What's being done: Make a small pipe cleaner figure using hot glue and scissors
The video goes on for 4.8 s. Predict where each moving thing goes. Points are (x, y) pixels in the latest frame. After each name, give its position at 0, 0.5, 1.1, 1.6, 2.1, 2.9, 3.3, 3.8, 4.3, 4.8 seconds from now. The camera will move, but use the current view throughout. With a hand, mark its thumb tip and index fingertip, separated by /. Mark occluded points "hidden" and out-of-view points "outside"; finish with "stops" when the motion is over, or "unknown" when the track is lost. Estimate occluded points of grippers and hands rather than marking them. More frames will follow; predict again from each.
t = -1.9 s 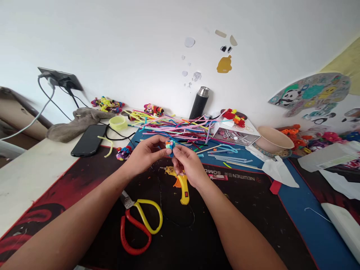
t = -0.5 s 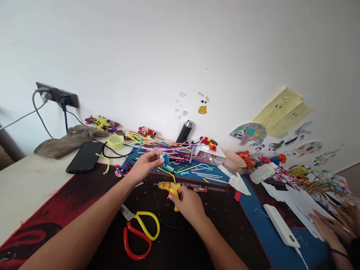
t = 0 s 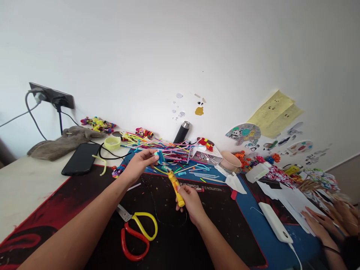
yellow hot glue gun: (176, 186) (183, 173) (179, 176) (175, 177) (180, 159) (181, 161) (177, 163) stops
right hand: (175, 184)/(178, 194) (185, 173)/(181, 179) (183, 177)/(175, 182) (171, 181)/(163, 183) (182, 158)/(174, 163) (179, 160)/(170, 169) (174, 162)/(168, 176) (175, 162)/(170, 177) stops

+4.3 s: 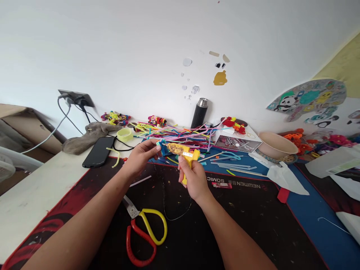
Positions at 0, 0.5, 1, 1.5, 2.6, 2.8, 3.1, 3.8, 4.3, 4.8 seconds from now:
blue pipe cleaner piece with white tip: (163, 149) (163, 149) (163, 148) (162, 147) (159, 146) (160, 145) (159, 144) (157, 142) stops
left hand: (162, 146)/(161, 148) (163, 147)/(161, 148) (162, 146)/(160, 148) (162, 146)/(160, 147) (160, 145)/(158, 145) (160, 144)/(158, 144) (159, 144)/(157, 143) (157, 142)/(156, 142) stops
right hand: (180, 154)/(178, 174) (181, 153)/(180, 174) (180, 154)/(180, 177) (180, 154)/(180, 177) (179, 154)/(181, 182) stops

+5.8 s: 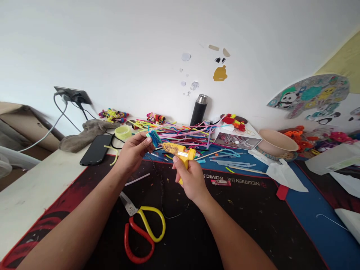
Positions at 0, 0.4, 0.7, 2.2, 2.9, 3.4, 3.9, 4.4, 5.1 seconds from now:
yellow hot glue gun: (181, 154) (182, 153) (183, 153) (194, 183) (190, 191) stops
blue pipe cleaner piece with white tip: (154, 139) (153, 138) (153, 138) (147, 133) (150, 137) (154, 140) (157, 142) (161, 146) (163, 148)
turquoise pipe cleaner piece: hidden hidden hidden (177, 157) (177, 157) (177, 157) (177, 157) (179, 152) (167, 148)
left hand: (153, 139)/(152, 139) (152, 139)/(152, 139) (153, 139)/(151, 139) (144, 134)/(145, 136) (148, 137)/(148, 139) (153, 140)/(152, 143) (156, 142)/(155, 145) (163, 145)/(159, 147) (166, 149)/(163, 148)
right hand: (173, 155)/(174, 172) (173, 153)/(177, 173) (174, 153)/(177, 173) (194, 172)/(186, 184) (192, 188)/(198, 209) (202, 162)/(202, 160) (201, 162)/(200, 163) (180, 149)/(182, 153) (167, 147)/(172, 151)

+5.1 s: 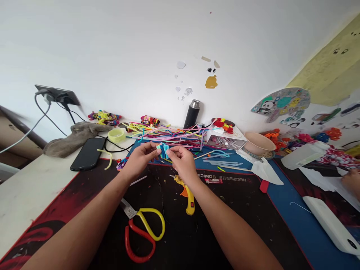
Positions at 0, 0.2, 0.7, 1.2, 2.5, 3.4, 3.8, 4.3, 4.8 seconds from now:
blue pipe cleaner piece with white tip: (161, 151) (162, 151) (162, 153) (169, 156) (173, 162) (175, 160) (171, 158) stops
turquoise pipe cleaner piece: (165, 151) (165, 151) (165, 151) (172, 154) (176, 162) (178, 159) (173, 156) stops
left hand: (165, 151)/(160, 150) (166, 152)/(161, 150) (164, 152)/(163, 151) (174, 157)/(175, 156) (177, 159)/(176, 150) (179, 159)/(175, 156) (175, 159)/(172, 155) (178, 155)/(173, 153) (178, 155)/(170, 155)
right hand: (165, 149)/(169, 153) (166, 149)/(168, 152) (166, 151)/(170, 152) (167, 155)/(171, 157) (175, 150)/(175, 158) stops

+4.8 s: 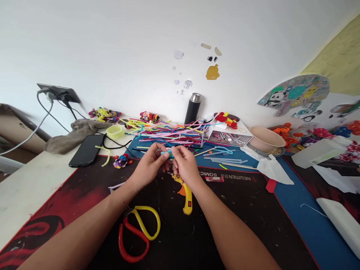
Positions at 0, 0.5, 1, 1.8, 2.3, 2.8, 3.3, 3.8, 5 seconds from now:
blue pipe cleaner piece with white tip: (166, 154) (168, 155) (168, 157) (167, 159) (164, 154) (164, 156) (163, 156) (158, 149) (168, 157)
turquoise pipe cleaner piece: (168, 153) (169, 154) (169, 156) (168, 159) (166, 153) (166, 156) (165, 154) (159, 148) (169, 154)
left hand: (173, 151)/(166, 152) (169, 148)/(166, 154) (172, 151)/(164, 155) (171, 157)/(164, 156) (166, 153)/(164, 149) (167, 154)/(170, 157) (171, 158)/(170, 159) (169, 152)/(166, 153) (176, 158)/(170, 153)
right hand: (170, 145)/(173, 156) (171, 146)/(174, 156) (170, 146)/(172, 153) (168, 148)/(168, 152) (156, 165)/(165, 138) (160, 164)/(161, 147) (160, 165)/(160, 142) (156, 164)/(163, 138) (171, 145)/(173, 155)

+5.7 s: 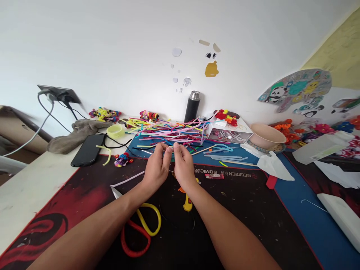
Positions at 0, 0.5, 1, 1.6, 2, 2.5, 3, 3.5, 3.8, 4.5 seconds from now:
left hand: (170, 148)/(169, 153) (169, 145)/(168, 152) (165, 146)/(169, 147) (166, 147)/(169, 148) (165, 146)/(169, 148) (166, 146)/(169, 149) (170, 150)/(173, 151) (177, 156)/(172, 152) (173, 148)/(166, 150) (170, 145)/(169, 152)
right hand: (174, 142)/(174, 156) (176, 142)/(175, 155) (175, 142)/(174, 154) (175, 142)/(174, 154) (175, 142)/(174, 155) (175, 142)/(175, 155) (179, 140)/(178, 152) (179, 140)/(179, 153) (182, 138)/(173, 146) (177, 141)/(177, 152)

